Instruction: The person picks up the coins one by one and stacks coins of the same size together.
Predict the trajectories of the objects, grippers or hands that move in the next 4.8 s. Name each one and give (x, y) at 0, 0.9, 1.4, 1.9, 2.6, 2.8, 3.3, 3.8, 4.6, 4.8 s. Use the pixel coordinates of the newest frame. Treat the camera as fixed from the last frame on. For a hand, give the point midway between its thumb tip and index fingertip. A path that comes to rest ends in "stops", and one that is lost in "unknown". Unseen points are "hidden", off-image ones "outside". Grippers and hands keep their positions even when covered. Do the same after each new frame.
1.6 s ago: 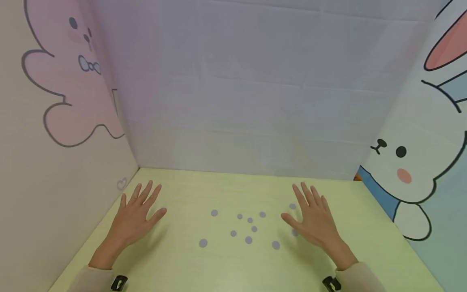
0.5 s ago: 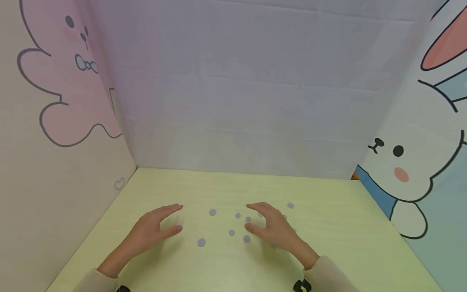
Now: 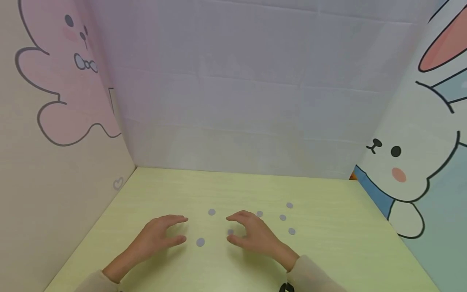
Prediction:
large silver coin: (201, 242) (201, 242) (201, 242) (201, 242) (200, 241) (199, 240) (193, 235) (187, 232) stops
left hand: (185, 229) (192, 239) (194, 243) (195, 243) (196, 242) (195, 240) (190, 234) (184, 231) stops
right hand: (227, 228) (210, 239) (208, 242) (204, 243) (201, 241) (199, 239) (194, 234) (188, 231) (190, 231) (195, 227)

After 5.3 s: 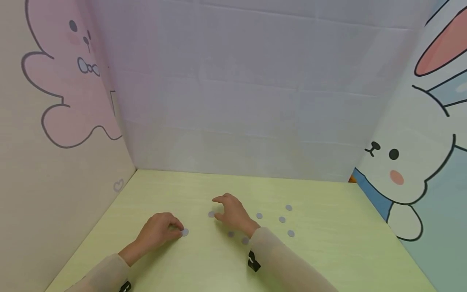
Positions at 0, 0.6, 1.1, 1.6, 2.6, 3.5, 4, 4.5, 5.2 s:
large silver coin: (212, 214) (212, 214) (211, 215) (211, 215) (209, 218) (193, 228) (186, 232) stops
right hand: (212, 209) (213, 213) (210, 216) (210, 217) (208, 218) (193, 228) (187, 232) stops

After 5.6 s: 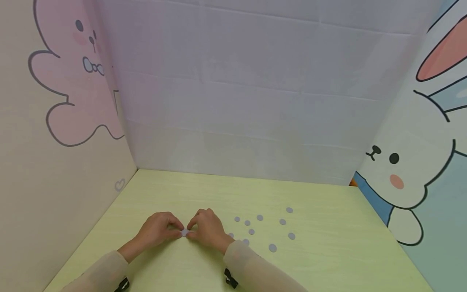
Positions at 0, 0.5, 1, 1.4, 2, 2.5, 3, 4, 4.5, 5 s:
right hand: (186, 233) (186, 233) (186, 232) (186, 233) (185, 234) (192, 231) (215, 218) (234, 232) (230, 236) (226, 235)

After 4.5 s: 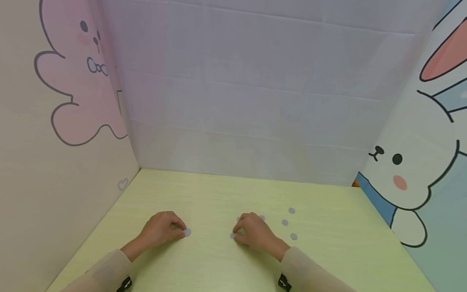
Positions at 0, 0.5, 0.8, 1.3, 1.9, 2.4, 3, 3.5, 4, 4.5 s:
small silver coin: (233, 236) (229, 235) (224, 233) (216, 232) (213, 232) stops
left hand: (184, 234) (184, 233) (184, 234) (184, 234) (184, 234) (184, 234) (184, 233) (191, 230) (203, 233) (207, 235)
right hand: (232, 236) (228, 235) (222, 233) (215, 233) (212, 233) stops

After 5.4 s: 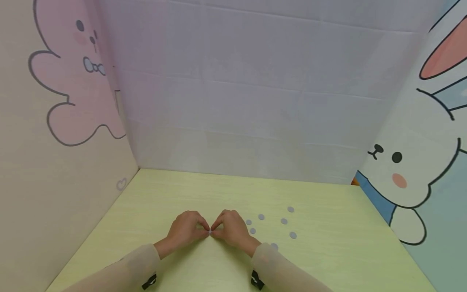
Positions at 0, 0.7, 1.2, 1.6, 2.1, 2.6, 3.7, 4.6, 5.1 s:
small silver coin: hidden hidden (238, 218) (239, 219) (238, 218) (238, 218) (215, 230) (211, 232) (210, 232)
right hand: (209, 233) (226, 218) (242, 215) (238, 218) (237, 219) (236, 220) (214, 230) stops

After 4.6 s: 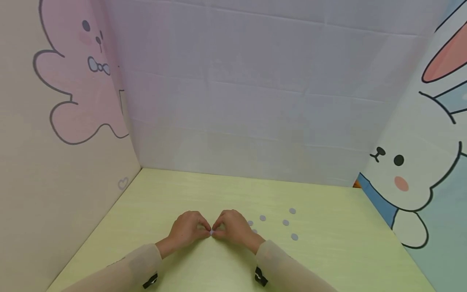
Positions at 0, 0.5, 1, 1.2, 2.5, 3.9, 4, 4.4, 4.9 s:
right hand: (211, 232) (212, 232) (211, 233) (212, 233) (232, 222) (248, 222) stops

